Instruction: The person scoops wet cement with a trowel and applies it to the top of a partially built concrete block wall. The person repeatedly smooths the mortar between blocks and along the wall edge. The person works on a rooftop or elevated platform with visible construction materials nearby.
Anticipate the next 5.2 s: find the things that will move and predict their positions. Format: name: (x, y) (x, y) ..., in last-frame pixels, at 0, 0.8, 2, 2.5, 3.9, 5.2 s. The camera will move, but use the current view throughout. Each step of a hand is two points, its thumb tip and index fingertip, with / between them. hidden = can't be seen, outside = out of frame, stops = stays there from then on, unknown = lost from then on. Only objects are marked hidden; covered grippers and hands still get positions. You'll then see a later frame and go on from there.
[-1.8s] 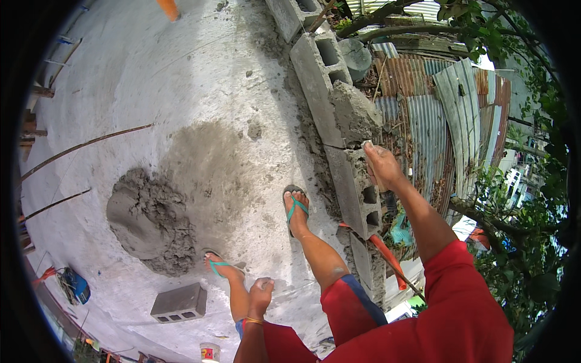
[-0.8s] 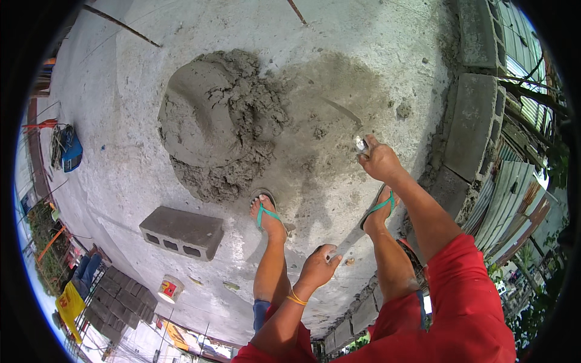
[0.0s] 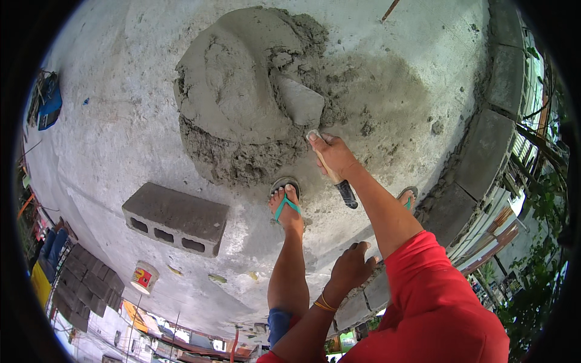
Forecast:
metal trowel with wooden handle: (312, 129) (332, 132) (390, 180) (483, 224) (493, 191) (508, 169)
left hand: (375, 260)/(366, 247) (373, 266)/(366, 253) (354, 257)/(344, 243) (341, 292)/(335, 280) (348, 300)/(339, 292) (377, 284)/(366, 276)
right hand: (313, 136)/(318, 151) (325, 147)/(338, 139) (396, 183)/(385, 201) (486, 227)/(474, 233) (496, 192)/(486, 192) (504, 182)/(506, 175)

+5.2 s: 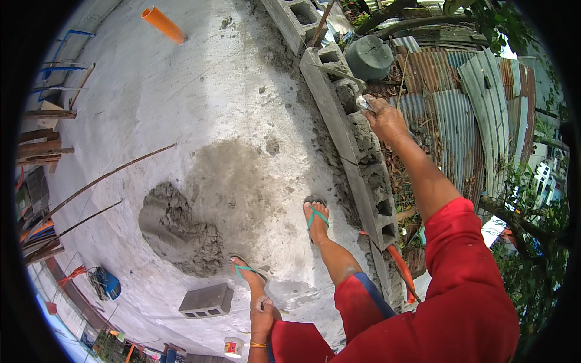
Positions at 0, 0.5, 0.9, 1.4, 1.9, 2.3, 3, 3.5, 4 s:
metal trowel with wooden handle: (358, 93) (267, 201) (192, 188) (194, 203) (215, 229) (213, 226) (274, 249) (369, 100) (355, 76)
left hand: (271, 302)/(268, 298) (282, 289)/(277, 281) (268, 290)/(262, 280) (260, 288)/(257, 278) (262, 288)/(260, 278) (265, 292)/(264, 283) (264, 303)/(259, 296) (272, 309)/(267, 303) (270, 309)/(259, 299)
right hand: (364, 114)/(367, 100) (280, 217)/(277, 199) (204, 196)/(200, 186) (207, 212)/(203, 199) (214, 236)/(229, 235) (211, 226)/(225, 232) (275, 245)/(288, 257) (370, 100)/(368, 118) (353, 94)/(365, 86)

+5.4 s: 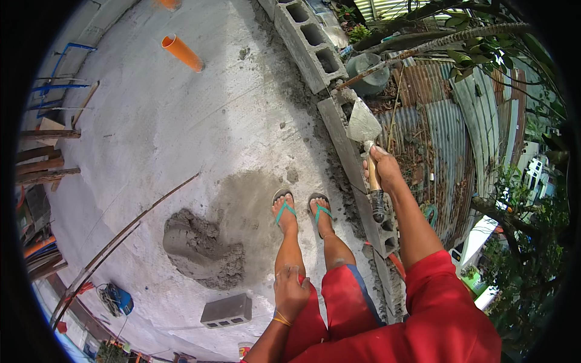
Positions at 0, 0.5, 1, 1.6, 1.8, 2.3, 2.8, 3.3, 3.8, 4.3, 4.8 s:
metal trowel with wooden handle: (368, 141) (334, 173) (245, 202) (218, 228) (194, 221) (226, 244) (227, 236) (238, 257) (305, 164) (318, 85) (323, 35)
left hand: (307, 280)/(296, 267) (309, 271)/(298, 265) (297, 266)/(284, 256) (279, 268)/(274, 259) (283, 267)/(277, 258) (289, 270)/(285, 261) (293, 278)/(288, 267) (294, 274)/(289, 267) (277, 279)/(270, 272) (268, 236)/(254, 218) (219, 202)/(211, 179)
right hand: (372, 147)/(366, 152) (337, 190)/(342, 186) (257, 211)/(249, 195) (223, 229)/(216, 219) (209, 224)/(203, 217) (229, 249)/(240, 247) (225, 237)/(239, 239) (236, 258)/(255, 259) (304, 169)/(319, 184) (315, 80)/(315, 101) (317, 41)/(330, 51)

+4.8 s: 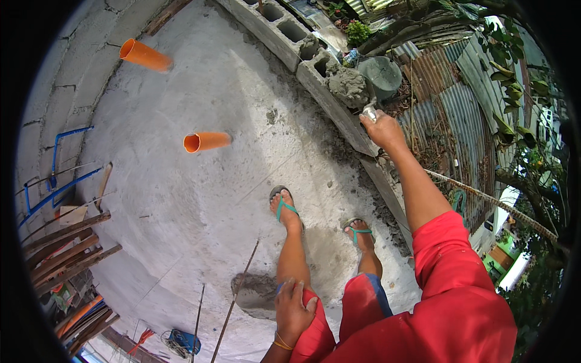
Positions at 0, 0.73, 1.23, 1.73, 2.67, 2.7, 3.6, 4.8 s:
metal trowel with wooden handle: (366, 104) (334, 133) (332, 115) (337, 150) (187, 285) (184, 286) (234, 295) (253, 295)
left hand: (315, 299)/(301, 283) (295, 285)/(284, 265) (279, 265)/(270, 239) (216, 232)/(221, 205) (176, 269)/(195, 263) (179, 274)/(198, 268) (183, 243)/(192, 236) (189, 243)/(197, 235)
right hand: (363, 118)/(375, 121) (333, 136)/(327, 145) (338, 115)/(320, 123) (340, 150)/(327, 155) (171, 281)/(174, 282) (171, 282)/(174, 283) (233, 290)/(226, 288) (255, 294)/(247, 285)

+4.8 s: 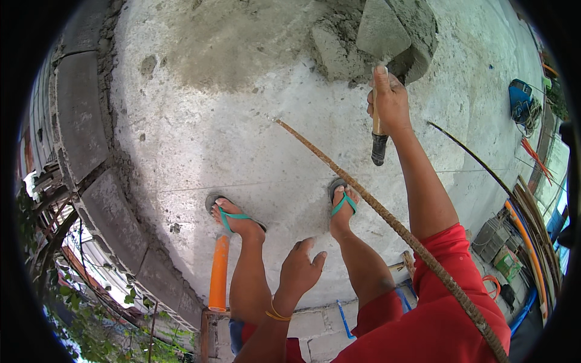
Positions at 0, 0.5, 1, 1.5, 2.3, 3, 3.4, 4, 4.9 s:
metal trowel with wooden handle: (380, 65) (398, 125) (364, 141) (377, 101) (243, 212) (81, 219) (85, 220) (85, 204) (103, 259)
left hand: (323, 254)/(312, 239) (320, 251)/(311, 239) (317, 250)/(307, 237) (324, 251)/(312, 236) (319, 264)/(313, 246) (221, 258)/(216, 230) (215, 256)/(212, 230) (212, 261)/(210, 234) (198, 257)/(196, 232)
right hand: (370, 68)/(368, 86) (381, 127)/(393, 131) (352, 137)/(355, 143) (366, 119)/(372, 119) (261, 231)/(263, 211) (77, 215)/(73, 211) (88, 230)/(82, 203) (81, 211)/(93, 198) (107, 264)/(98, 251)

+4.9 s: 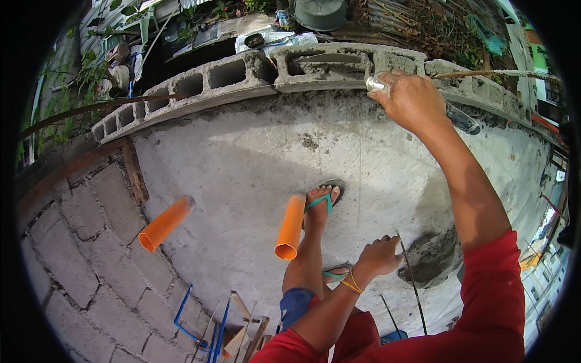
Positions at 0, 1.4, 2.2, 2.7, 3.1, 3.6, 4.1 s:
metal trowel with wooden handle: (368, 76) (440, 284) (423, 245) (422, 240) (425, 244) (420, 234) (442, 252)
left hand: (399, 259)/(395, 241) (418, 286)/(414, 273) (404, 266)/(398, 249) (408, 264)/(399, 249) (406, 264)/(398, 248) (409, 265)/(399, 249) (411, 262)/(407, 245)
right hand: (370, 93)/(381, 77) (437, 280)/(437, 284) (427, 243)/(422, 237) (427, 239)/(419, 233) (434, 237)/(423, 234) (422, 236)/(422, 227) (446, 252)/(439, 247)

